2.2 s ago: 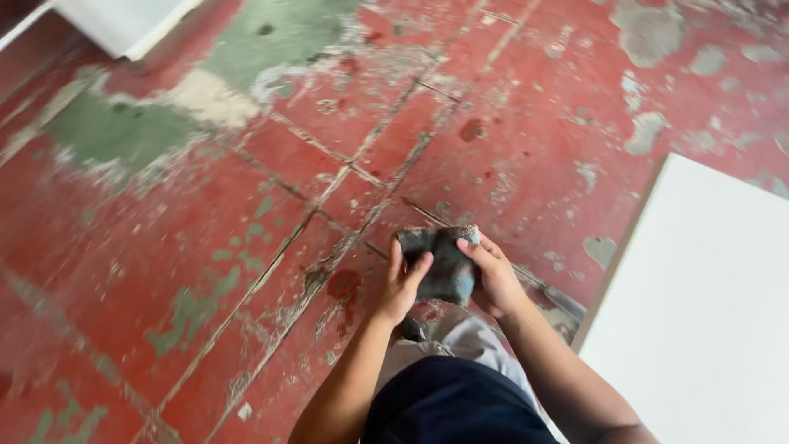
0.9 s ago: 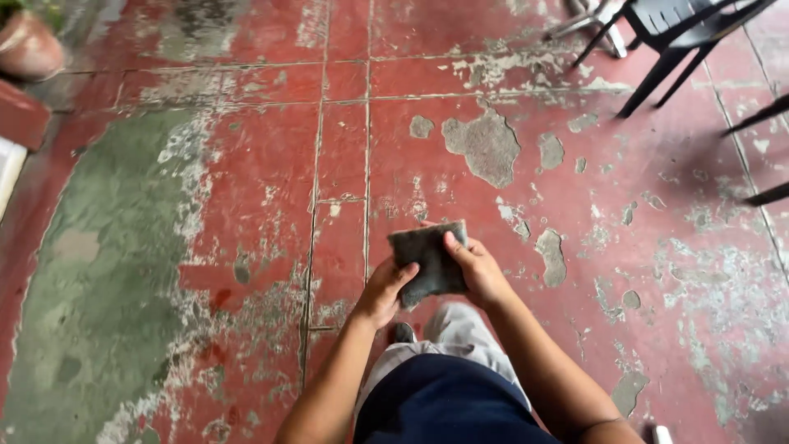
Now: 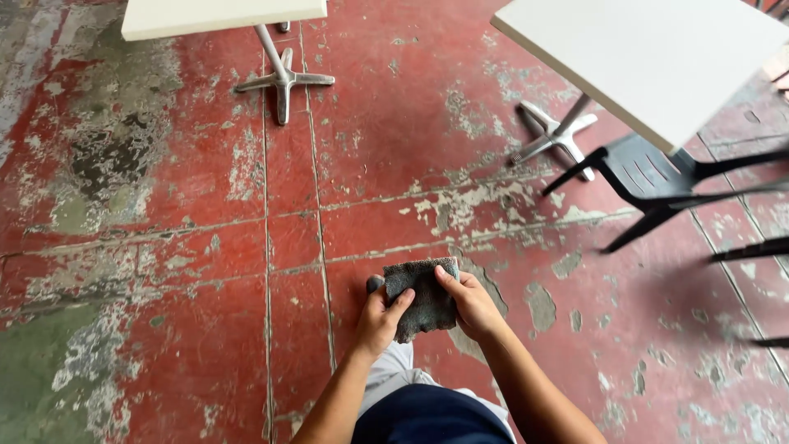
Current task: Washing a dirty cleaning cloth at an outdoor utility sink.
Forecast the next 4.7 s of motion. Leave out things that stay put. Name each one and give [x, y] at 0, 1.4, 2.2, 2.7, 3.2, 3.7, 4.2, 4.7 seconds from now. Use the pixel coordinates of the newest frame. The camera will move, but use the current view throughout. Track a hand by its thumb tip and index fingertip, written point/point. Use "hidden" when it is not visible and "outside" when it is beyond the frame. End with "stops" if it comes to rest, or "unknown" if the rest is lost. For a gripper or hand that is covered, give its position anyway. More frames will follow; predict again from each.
dirty gray-blue cleaning cloth: [422, 296] outside outside outside outside outside outside outside
left hand: [409, 292]/[417, 284] outside outside outside outside outside outside outside
right hand: [441, 269]/[427, 279] outside outside outside outside outside outside outside

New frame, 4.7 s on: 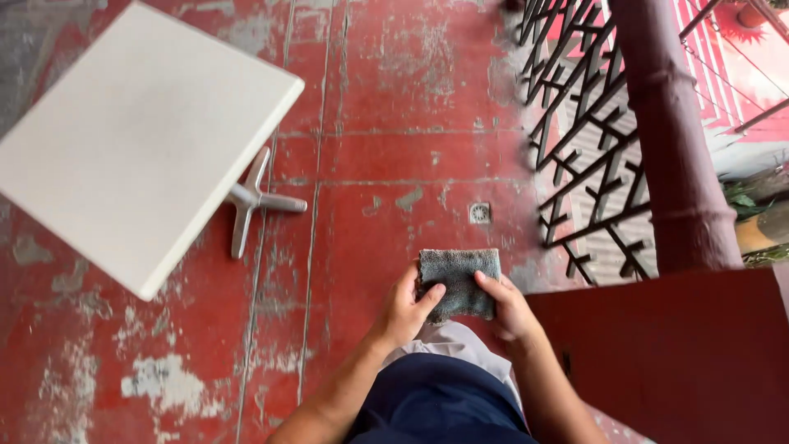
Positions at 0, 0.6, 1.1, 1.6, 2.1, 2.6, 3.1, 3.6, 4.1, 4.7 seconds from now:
dirty gray-blue cleaning cloth: [459, 282] [420, 15] outside outside outside outside outside outside outside outside
left hand: [441, 285]/[441, 262] [409, 21]/[410, 19] outside outside outside outside outside outside outside outside
right hand: [480, 272]/[459, 265] outside/[419, 7] outside outside outside outside outside outside outside outside

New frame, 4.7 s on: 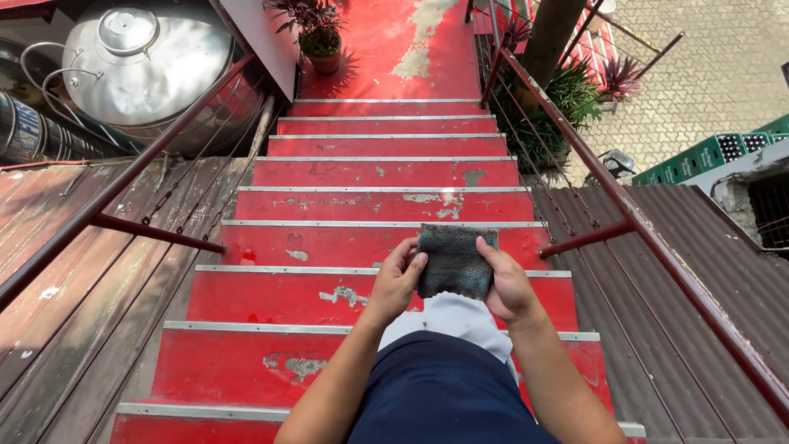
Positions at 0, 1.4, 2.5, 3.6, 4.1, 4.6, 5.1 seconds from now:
dirty gray-blue cleaning cloth: [456, 260] [401, 78] [379, 38] [390, 8] [392, 3] outside outside
left hand: [424, 254]/[432, 244] [381, 91]/[384, 79] [362, 55]/[363, 50] [371, 20]/[372, 18] [380, 10]/[382, 8] outside outside
right hand: [482, 238]/[448, 240] [414, 63]/[399, 66] [388, 28]/[377, 30] [396, 1]/[389, 3] outside outside outside

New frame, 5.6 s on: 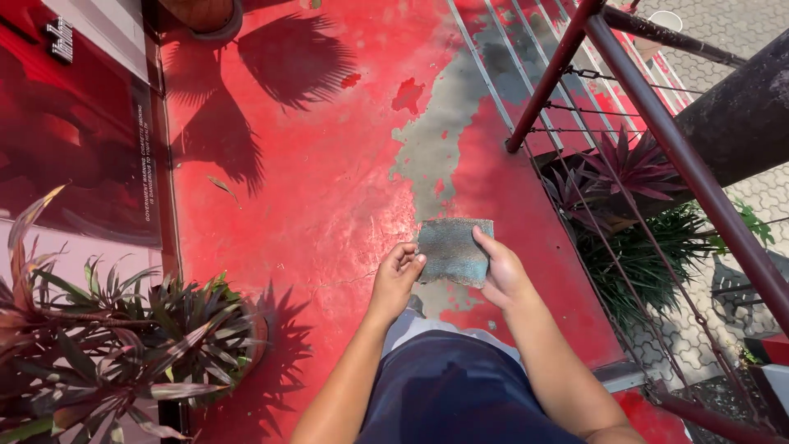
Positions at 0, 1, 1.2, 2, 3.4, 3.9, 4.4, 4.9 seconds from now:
dirty gray-blue cleaning cloth: [454, 252] outside outside outside outside outside outside outside
left hand: [422, 258]/[423, 250] outside outside outside outside outside outside outside
right hand: [478, 230]/[452, 231] outside outside outside outside outside outside outside

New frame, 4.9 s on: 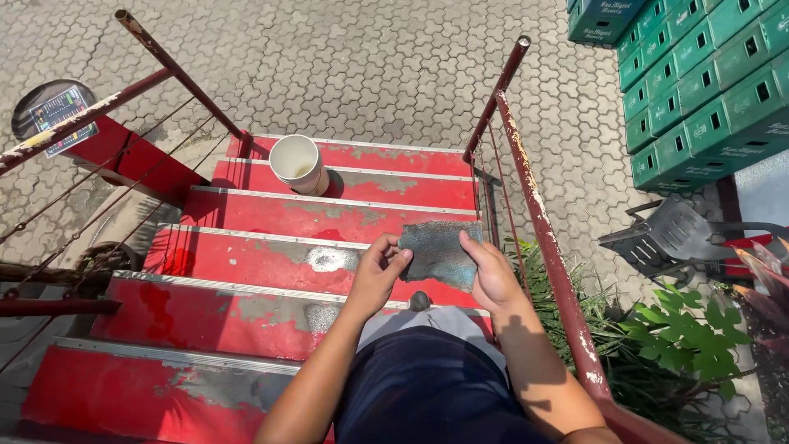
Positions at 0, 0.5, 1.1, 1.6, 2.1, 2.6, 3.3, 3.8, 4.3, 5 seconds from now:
dirty gray-blue cleaning cloth: [440, 252] [455, 160] [410, 91] [393, 69] [385, 34] [377, 4] outside outside outside outside
left hand: [409, 253]/[408, 251] [419, 161]/[423, 164] [388, 101]/[387, 97] [375, 75]/[376, 80] [366, 39]/[370, 39] [358, 15]/[360, 13] outside outside outside outside
right hand: [466, 234]/[441, 236] [476, 140]/[455, 149] [420, 70]/[403, 78] [403, 52]/[393, 57] [392, 19]/[381, 24] outside outside outside outside outside

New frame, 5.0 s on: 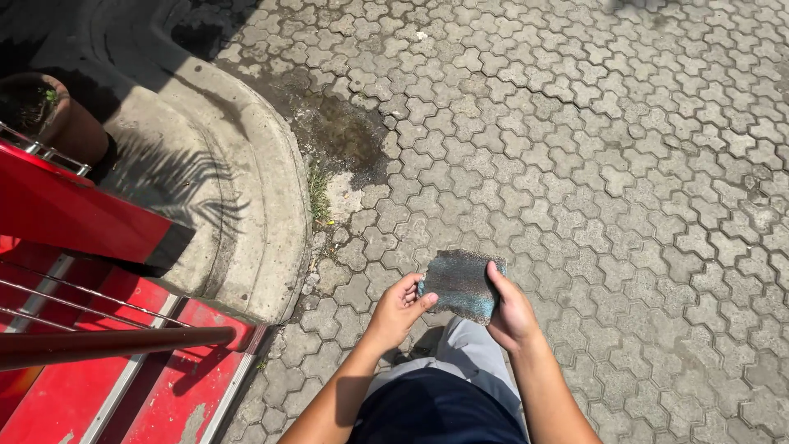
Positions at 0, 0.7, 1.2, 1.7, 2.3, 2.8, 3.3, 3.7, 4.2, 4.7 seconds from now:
dirty gray-blue cleaning cloth: [460, 284] [478, 38] outside outside outside outside outside outside outside outside
left hand: [435, 298]/[433, 286] [458, 57]/[455, 60] outside outside outside outside outside outside outside outside
right hand: [494, 264]/[462, 266] [500, 5]/[479, 19] outside outside outside outside outside outside outside outside

